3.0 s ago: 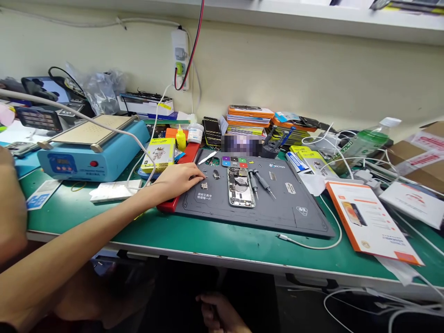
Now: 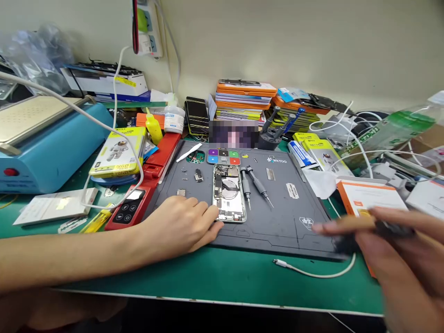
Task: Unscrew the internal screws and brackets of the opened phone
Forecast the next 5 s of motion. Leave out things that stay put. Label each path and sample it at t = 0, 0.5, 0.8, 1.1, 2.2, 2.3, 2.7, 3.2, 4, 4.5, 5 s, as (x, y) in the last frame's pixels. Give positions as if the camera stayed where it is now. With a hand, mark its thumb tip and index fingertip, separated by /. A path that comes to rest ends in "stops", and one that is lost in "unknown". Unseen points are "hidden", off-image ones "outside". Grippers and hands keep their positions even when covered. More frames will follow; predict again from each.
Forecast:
dark grey precision screwdriver: (368, 236) (290, 194) (232, 183) (229, 187) (221, 191) (220, 191) (219, 191) (220, 191) (218, 189) (223, 188) (237, 182)
left hand: (219, 219)/(204, 220) (220, 223)/(200, 218) (217, 215)/(204, 223) (215, 219)/(203, 226) (216, 224)/(207, 223) (216, 223)/(207, 222) (215, 220)/(207, 224) (215, 221)/(208, 222) (215, 228)/(208, 228) (217, 216)/(208, 223) (218, 208)/(219, 203)
right hand: (345, 229)/(347, 207) (281, 197)/(284, 172) (228, 198)/(230, 163) (230, 202)/(227, 168) (230, 204)/(218, 167) (227, 206)/(216, 168) (223, 205)/(210, 170) (226, 203)/(216, 168) (229, 205)/(211, 172) (229, 202)/(218, 166) (234, 195)/(235, 160)

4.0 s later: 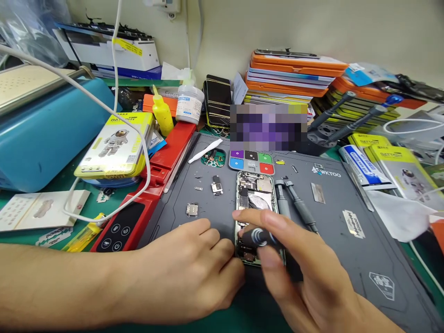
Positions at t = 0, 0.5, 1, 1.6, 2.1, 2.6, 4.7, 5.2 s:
dark grey precision screwdriver: (255, 237) (266, 239) (291, 229) (316, 238) (294, 227) (288, 239) (289, 241) (323, 264)
left hand: (237, 274)/(226, 268) (245, 268)/(227, 267) (248, 257)/(246, 240) (240, 248)/(235, 250) (239, 252)/(226, 259) (238, 255)/(219, 263) (253, 261)/(231, 262) (245, 255)/(246, 265)
right hand: (268, 256)/(253, 217) (268, 252)/(271, 208) (275, 239)/(302, 196) (281, 247)/(341, 199) (274, 238)/(306, 194) (274, 248)/(293, 215) (276, 243)/(294, 204) (282, 260)/(337, 229)

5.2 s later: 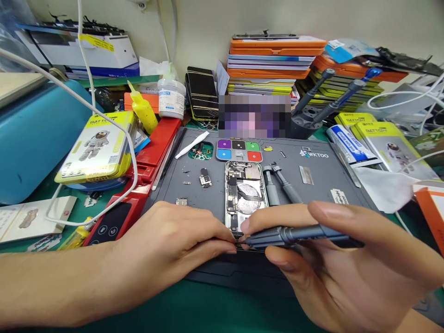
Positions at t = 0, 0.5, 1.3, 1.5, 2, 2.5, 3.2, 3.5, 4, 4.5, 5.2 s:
dark grey precision screwdriver: (295, 236) (277, 218) (262, 203) (296, 211) (292, 221) (295, 221) (302, 217) (281, 194) (289, 196) (291, 199) (286, 199)
left hand: (232, 240)/(234, 249) (226, 240)/(229, 246) (232, 247)/(226, 252) (232, 251)/(228, 254) (236, 233)/(237, 235) (236, 235)/(231, 234) (238, 234)/(231, 245) (233, 225)/(212, 247) (234, 239)/(240, 246) (234, 230)/(241, 243) (232, 227)/(243, 233)

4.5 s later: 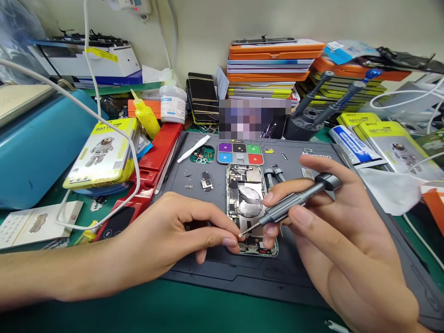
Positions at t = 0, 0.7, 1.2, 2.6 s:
dark grey precision screwdriver: (290, 203) (286, 203) (278, 203) (277, 219)
left hand: (235, 235)/(242, 247) (233, 231)/(244, 237) (238, 238)/(247, 244) (233, 229)/(214, 254)
right hand: (292, 199)/(304, 163) (287, 199)/(300, 169) (281, 196)/(284, 164) (261, 232)/(279, 184)

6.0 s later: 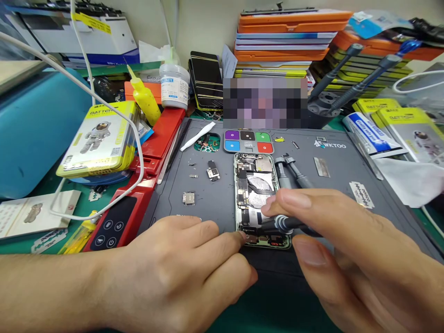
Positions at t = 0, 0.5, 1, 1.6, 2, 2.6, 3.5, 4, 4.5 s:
left hand: (240, 267)/(233, 273) (245, 272)/(233, 275) (256, 282)/(215, 297) (248, 254)/(238, 264) (256, 244)/(243, 253) (259, 286)/(245, 285) (253, 244)/(231, 269) (254, 249)/(239, 264) (257, 280)/(246, 273)
right hand: (302, 243)/(268, 198) (300, 236)/(266, 199) (294, 239)/(257, 212) (287, 235)/(251, 211) (287, 237)/(252, 209) (282, 234)/(257, 212) (284, 240)/(261, 222) (286, 237)/(264, 221) (286, 239)/(266, 222)

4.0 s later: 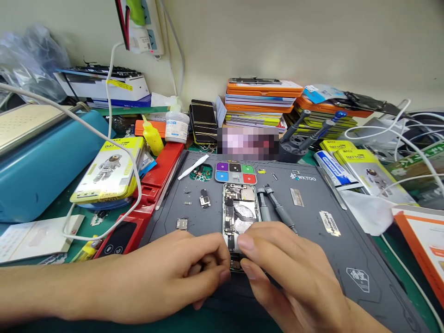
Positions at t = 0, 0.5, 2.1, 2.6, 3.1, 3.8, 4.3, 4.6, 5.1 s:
left hand: (232, 271)/(220, 287) (234, 302)/(227, 296) (236, 284)/(230, 288) (241, 273)/(231, 267) (235, 255)/(233, 260) (230, 252)/(237, 260) (232, 248)/(235, 259) (232, 239)/(230, 255) (232, 238)/(230, 251)

